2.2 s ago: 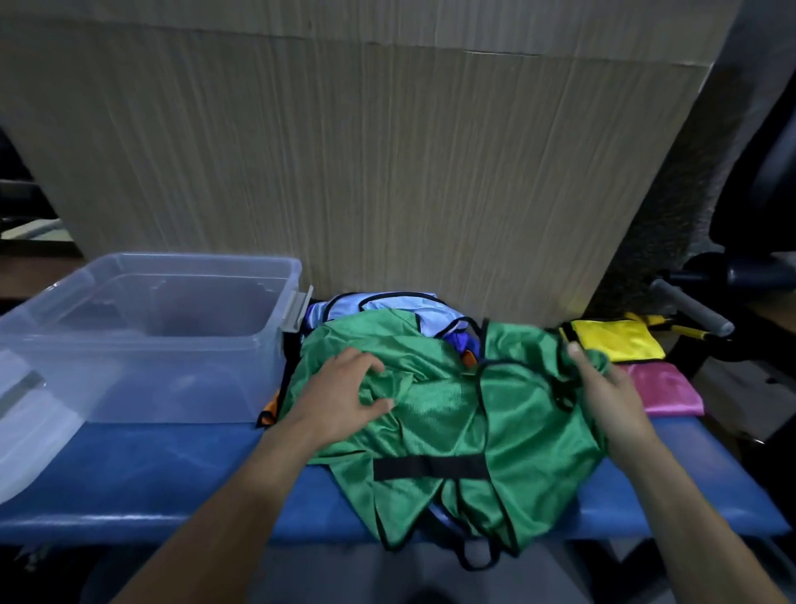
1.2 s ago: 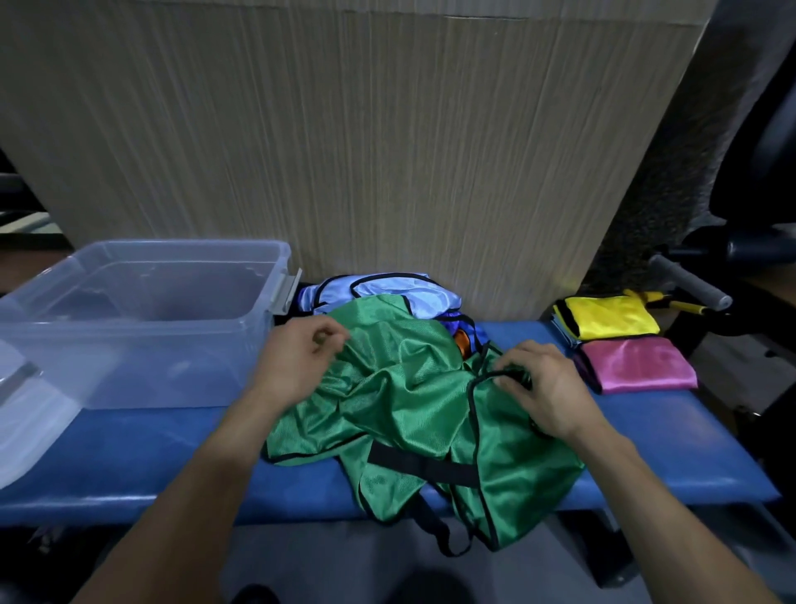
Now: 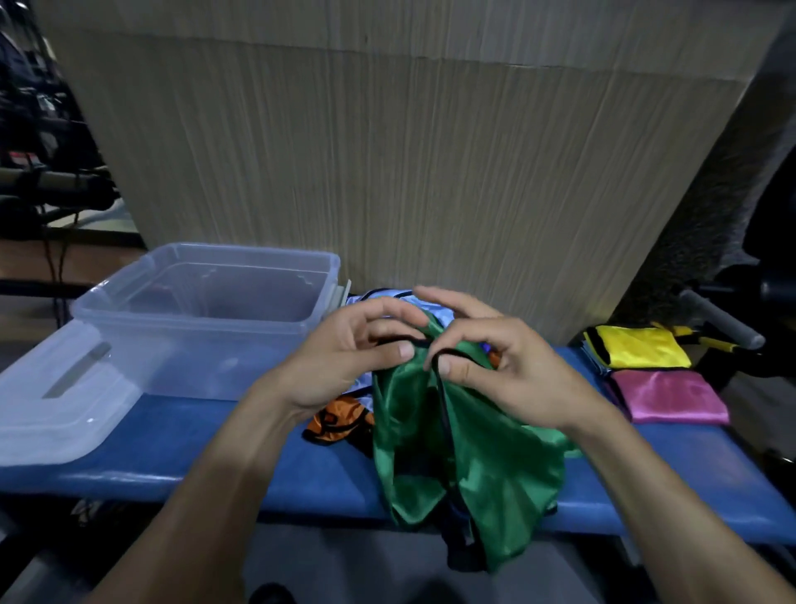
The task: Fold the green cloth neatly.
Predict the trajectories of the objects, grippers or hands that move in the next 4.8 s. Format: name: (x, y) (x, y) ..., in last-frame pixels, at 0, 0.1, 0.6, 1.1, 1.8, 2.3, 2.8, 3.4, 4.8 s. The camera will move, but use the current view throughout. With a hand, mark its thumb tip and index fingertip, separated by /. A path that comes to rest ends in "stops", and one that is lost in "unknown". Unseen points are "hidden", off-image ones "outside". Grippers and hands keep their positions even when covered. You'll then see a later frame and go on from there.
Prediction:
green satin sports bib: (463, 442) (471, 443) (494, 383) (516, 390) (487, 470) (437, 428) (455, 397) (459, 381) (319, 400)
left hand: (414, 352)/(420, 327) (425, 331)/(439, 307) (431, 164)/(456, 126) outside (529, 110)/(520, 153) (476, 72)/(457, 143) (418, 148)/(400, 170) (387, 8)/(361, 109) (194, 93)/(217, 82)
right hand: (435, 365)/(429, 368) (436, 351)/(431, 356) (524, 117)/(511, 148) outside/(644, 52) (540, 98)/(523, 166) (499, 172)/(519, 234) (576, 111)/(586, 127) (507, 175)/(544, 207) (531, 370)/(547, 361)

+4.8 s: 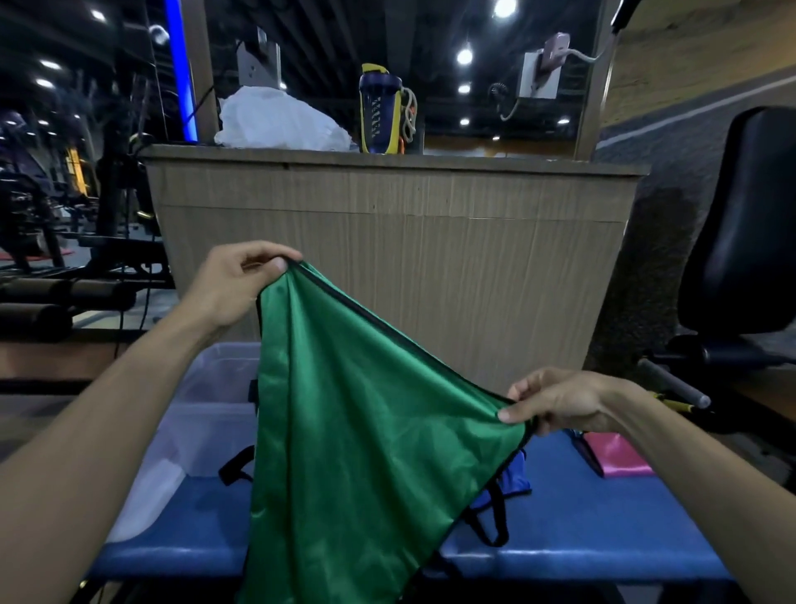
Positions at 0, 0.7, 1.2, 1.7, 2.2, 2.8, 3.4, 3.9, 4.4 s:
green satin sports bib: (361, 455) (412, 455) (418, 487) (404, 488) (407, 487) (411, 461) (415, 500) (418, 522) (433, 521)
left hand: (284, 265)/(300, 260) (282, 320)/(292, 311) (294, 366)/(306, 363) (293, 356)/(298, 357) (302, 356)/(297, 361) (289, 314)/(286, 335) (426, 346)/(422, 351) (428, 373)/(443, 361) (424, 408)/(440, 377)
right hand: (500, 426)/(511, 419) (541, 350)/(548, 344) (522, 374)/(518, 367) (518, 381)/(516, 374) (537, 393)/(523, 379) (573, 348)/(541, 354) (428, 349)/(432, 349) (429, 347)/(432, 353) (445, 344)/(436, 337)

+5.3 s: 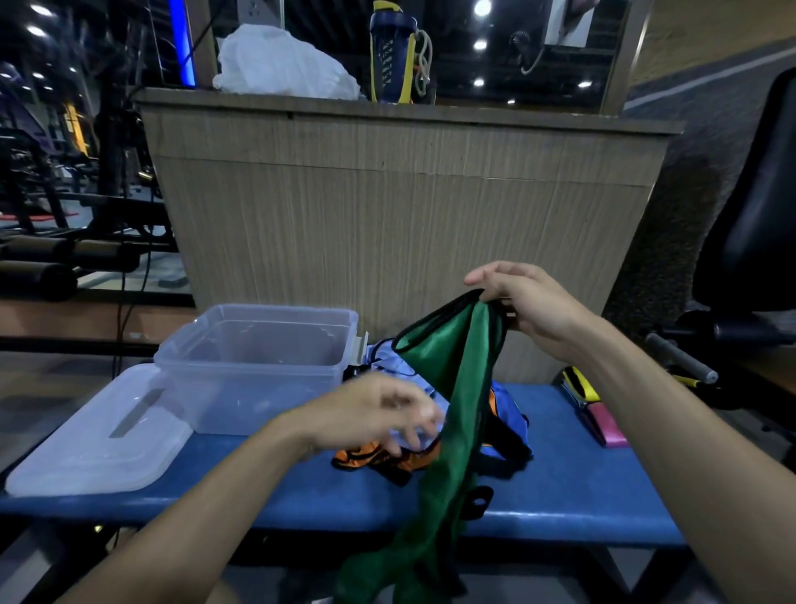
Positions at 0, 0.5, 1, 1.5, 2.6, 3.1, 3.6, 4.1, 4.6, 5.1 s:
green satin sports bib: (454, 461) (482, 462) (457, 457) (477, 452) (500, 455) (498, 468) (506, 453) (500, 451) (482, 460) (468, 462)
left hand: (433, 416)/(437, 423) (453, 391)/(449, 366) (452, 369)/(444, 365) (430, 361)/(432, 363) (440, 369)/(431, 356) (470, 417)/(451, 414) (434, 372)/(430, 365) (426, 362)/(431, 341) (435, 351)/(418, 352) (422, 320)/(429, 320)
right hand: (483, 298)/(464, 284) (495, 285)/(469, 273) (493, 290)/(463, 273) (512, 304)/(482, 285) (541, 324)/(506, 304) (518, 332)/(492, 320) (541, 326)/(509, 307) (538, 323)/(508, 305) (535, 332)/(507, 315) (536, 336)/(512, 316)

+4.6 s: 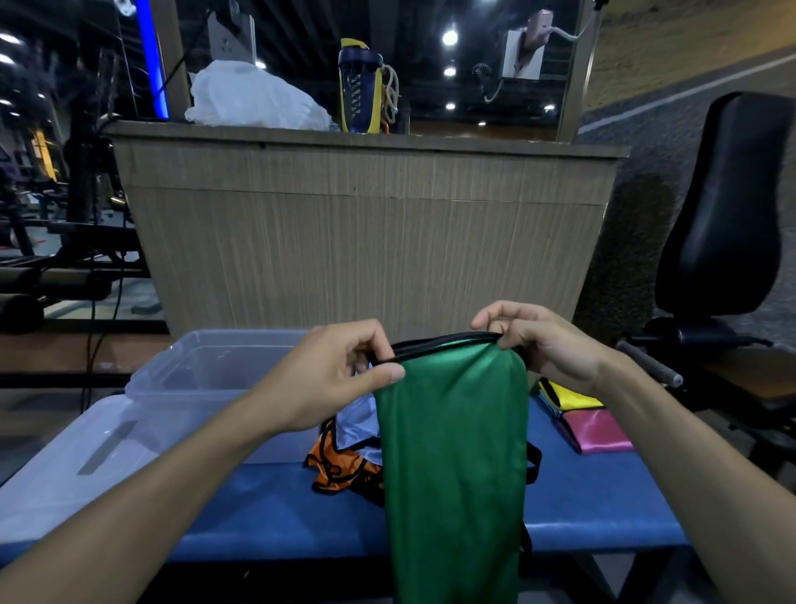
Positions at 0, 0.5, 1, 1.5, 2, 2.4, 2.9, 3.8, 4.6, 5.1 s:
green satin sports bib: (454, 473) (440, 476) (470, 469) (442, 433) (604, 486) (502, 414) (442, 473) (434, 452) (465, 452) (464, 453)
left hand: (403, 370)/(388, 371) (391, 340)/(398, 339) (385, 328)/(368, 344) (452, 228)/(460, 246) (599, 302)/(613, 307) (410, 327)/(415, 330) (397, 403)/(394, 400) (515, 480)/(509, 464) (588, 472)/(577, 477) (600, 493)/(592, 461)
right hand: (501, 346)/(474, 331) (501, 350)/(478, 332) (493, 311)/(479, 298) (548, 307)/(533, 295) (679, 346)/(683, 350) (443, 311)/(450, 315) (376, 369)/(368, 358) (626, 507)/(650, 514) (597, 463)/(605, 469) (595, 456)/(599, 455)

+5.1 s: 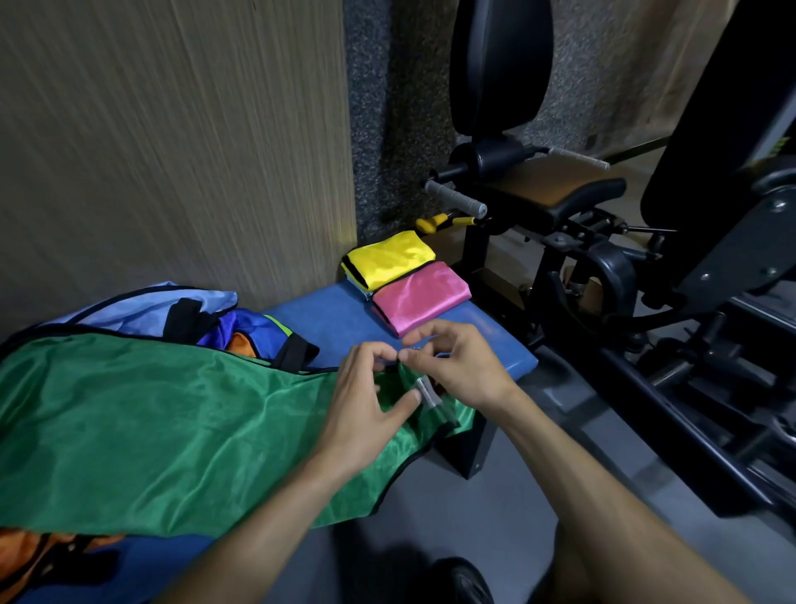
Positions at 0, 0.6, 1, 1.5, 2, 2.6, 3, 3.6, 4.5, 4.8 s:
green satin sports bib: (218, 436) (218, 421) (225, 421) (224, 410) (233, 401) (225, 388) (213, 381) (223, 388) (235, 391) (238, 411)
left hand: (416, 394)/(400, 360) (450, 385)/(446, 381) (453, 390)/(450, 376) (430, 348)/(436, 333) (441, 344)/(441, 330) (451, 307)/(451, 318) (442, 318)/(446, 310) (445, 309)/(449, 289) (467, 317)/(470, 294) (462, 311)/(463, 296)
right hand: (403, 352)/(408, 347) (470, 388)/(486, 391) (463, 378)/(476, 374) (440, 330)/(452, 314) (446, 343)/(452, 324) (453, 340)/(465, 344) (461, 335)/(471, 338) (464, 331)/(475, 338) (470, 330)/(483, 333) (470, 342)/(473, 348)

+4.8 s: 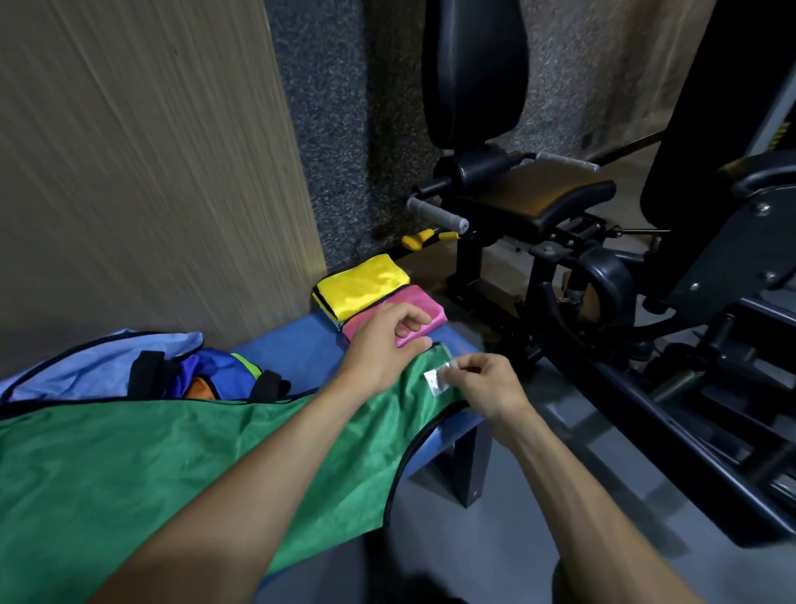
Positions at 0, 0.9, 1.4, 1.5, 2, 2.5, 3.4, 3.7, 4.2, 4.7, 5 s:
green satin sports bib: (187, 467) (191, 484) (255, 476) (235, 481) (169, 507) (99, 561) (114, 533) (97, 530) (109, 505) (128, 504) (128, 506)
left hand: (427, 343)/(427, 327) (404, 488)/(404, 468) (225, 446)/(225, 434) (191, 450)/(188, 438) (76, 443)/(90, 410) (45, 453)/(48, 449) (25, 469)/outside (4, 462)/outside outside (47, 449)/(50, 409) (61, 487)/(62, 421)
right hand: (439, 374)/(443, 380) (443, 341)/(446, 348) (433, 343)/(438, 355) (433, 342)/(436, 352) (296, 357)/(308, 365) (42, 423)/(49, 433) (38, 438)/(36, 419) (2, 437)/(4, 435) (165, 396)/(178, 402) (221, 416)/(250, 434) (217, 402)/(243, 424)

